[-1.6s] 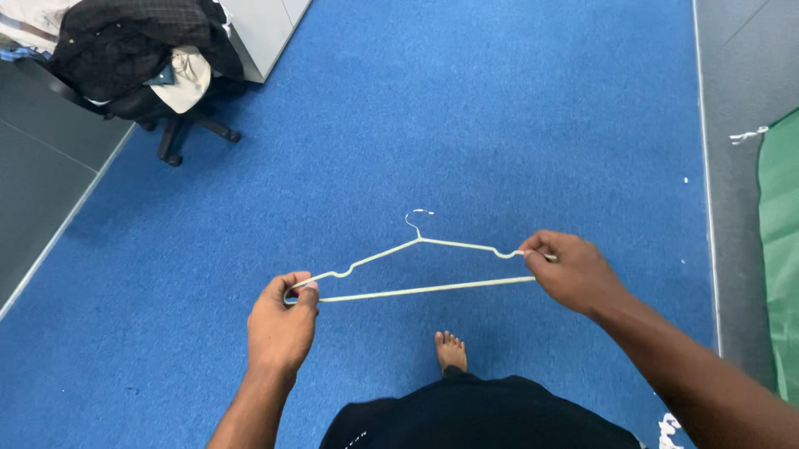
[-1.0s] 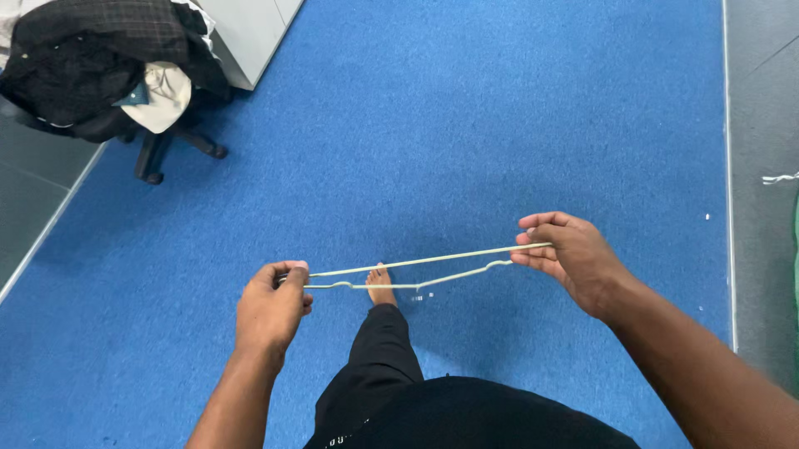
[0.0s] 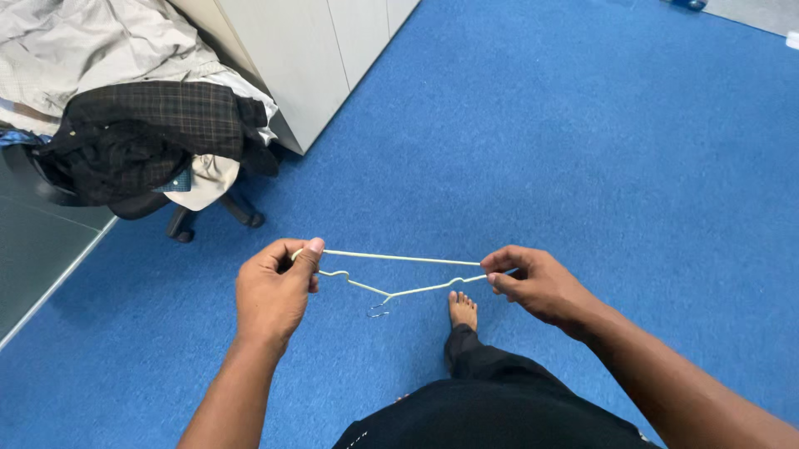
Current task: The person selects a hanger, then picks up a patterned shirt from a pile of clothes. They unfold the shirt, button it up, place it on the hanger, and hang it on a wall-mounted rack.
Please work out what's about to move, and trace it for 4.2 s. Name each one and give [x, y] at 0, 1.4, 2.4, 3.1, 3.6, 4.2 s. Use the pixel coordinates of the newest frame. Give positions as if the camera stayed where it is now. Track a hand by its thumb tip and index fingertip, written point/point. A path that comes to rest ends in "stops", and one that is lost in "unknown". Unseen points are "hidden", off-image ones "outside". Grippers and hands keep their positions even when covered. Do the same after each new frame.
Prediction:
light green wire hanger: [395, 276] outside outside outside outside outside
left hand: [319, 242]/[320, 256] [316, 7]/[319, 0] outside outside outside outside
right hand: [492, 279]/[486, 272] outside outside outside outside outside

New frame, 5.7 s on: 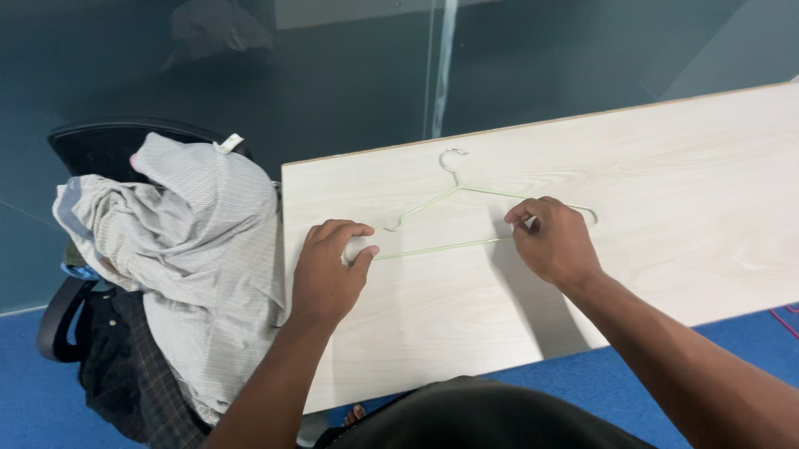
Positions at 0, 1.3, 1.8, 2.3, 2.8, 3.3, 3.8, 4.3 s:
white and grey patterned shirt: [194, 256] [200, 273] [178, 283] [197, 288] [213, 333] [250, 410] outside outside
left hand: [375, 251]/[369, 236] [132, 374]/[139, 368] [139, 325]/[166, 323] [173, 304]/[180, 285] [177, 379]/[195, 353] outside outside outside
right hand: [520, 227]/[513, 223] [233, 225]/[240, 227] [214, 252]/[212, 264] [189, 367]/[204, 371] [233, 333]/[222, 353] [250, 418]/[243, 364] outside outside

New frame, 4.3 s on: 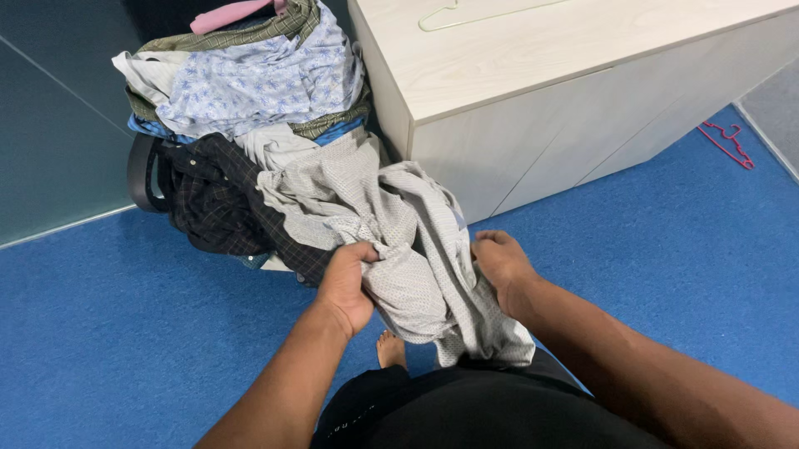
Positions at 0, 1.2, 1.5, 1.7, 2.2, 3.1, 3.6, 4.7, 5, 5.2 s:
white and grey patterned shirt: [406, 256] [664, 395] [711, 386] [693, 363] [646, 255] [731, 183] [756, 184] [716, 95] [698, 109] [695, 118]
left hand: [375, 253]/[392, 243] outside/[711, 446] outside/[781, 433] [718, 322]/[723, 363] [640, 208]/[641, 209] [752, 216]/[758, 162] [690, 99]/[688, 87] outside [708, 44]/[687, 51] [690, 82]/[665, 50]
right hand: [476, 247]/[477, 243] [653, 339]/[615, 351] [699, 337]/[661, 323] [719, 327]/[676, 304] [737, 259]/[711, 264] [778, 142]/[751, 160] outside [725, 95]/[712, 117] [722, 68]/[709, 87] [707, 77]/[691, 79]

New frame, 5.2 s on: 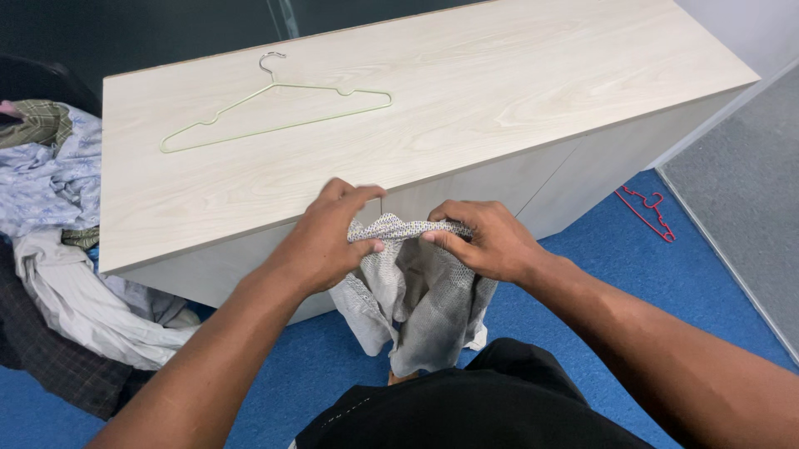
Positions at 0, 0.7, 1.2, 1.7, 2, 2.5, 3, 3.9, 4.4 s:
white and grey patterned shirt: [412, 287] [433, 277] [486, 309] [586, 367] [628, 388] [570, 336] [498, 292] [468, 280] [528, 321]
left hand: [389, 251]/[379, 202] [372, 228]/[325, 232] [350, 256]/[336, 245] [450, 260]/[476, 268] [597, 287]/[618, 302] [558, 302]/[538, 280] [398, 258]/[417, 252] [357, 293]/[364, 275] [461, 270]/[473, 256]
right hand: [423, 239]/[430, 228] [522, 232]/[528, 246] [602, 247]/[597, 252] [661, 333]/[634, 331] [633, 350]/[605, 339] [577, 254]/[549, 238] [583, 185]/[574, 170] [581, 178]/[571, 181] [537, 220]/[524, 217]

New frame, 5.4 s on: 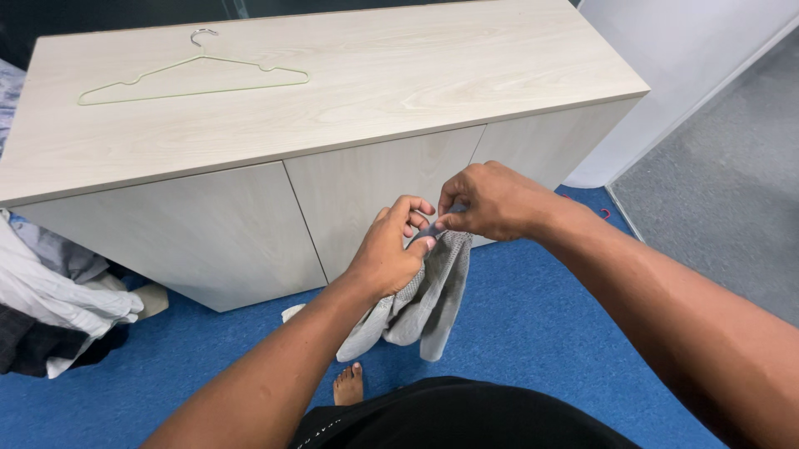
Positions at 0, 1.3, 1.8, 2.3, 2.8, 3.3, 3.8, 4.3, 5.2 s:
white and grey patterned shirt: [418, 293] [392, 262] [430, 258] [441, 265] [442, 265] [434, 269] [404, 270] [372, 233] [434, 113]
left hand: [429, 244]/[428, 217] [365, 259]/[363, 261] [366, 258]/[363, 253] [332, 266]/[332, 256] [313, 282]/[338, 286] [304, 254]/[320, 256] [281, 261]/[279, 255] [238, 195]/[231, 194] [322, 37]/[311, 41]
right hand: [441, 226]/[448, 214] [432, 197]/[444, 196] [526, 176]/[529, 179] [589, 203]/[591, 204] [589, 201]/[589, 200] [590, 200]/[591, 198] [552, 228]/[546, 226] [534, 168]/[532, 170] [545, 15]/[544, 15]

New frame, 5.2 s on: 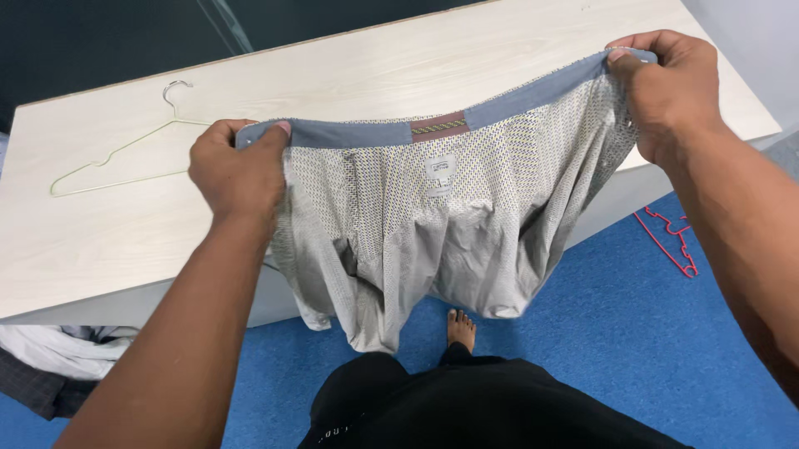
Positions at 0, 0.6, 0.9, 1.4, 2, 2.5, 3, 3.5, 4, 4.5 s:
white and grey patterned shirt: [437, 212] [438, 163] [434, 154] [438, 130] [440, 114] [436, 127] stops
left hand: [282, 129]/[268, 137] [306, 76]/[288, 82] [298, 40]/[280, 43] [310, 21]/[298, 20] [385, 84]/[384, 78] [392, 99]/[389, 107] [423, 84]/[425, 90] [428, 84]/[431, 91] [428, 83]/[432, 93] [422, 90]/[428, 105]
right hand: [612, 57]/[609, 56] [554, 32]/[557, 37] outside/[540, 3] outside [490, 51]/[495, 41] [470, 70]/[469, 77] [447, 77]/[439, 88] [443, 80]/[434, 89] [445, 92]/[439, 95] [437, 91]/[432, 99]

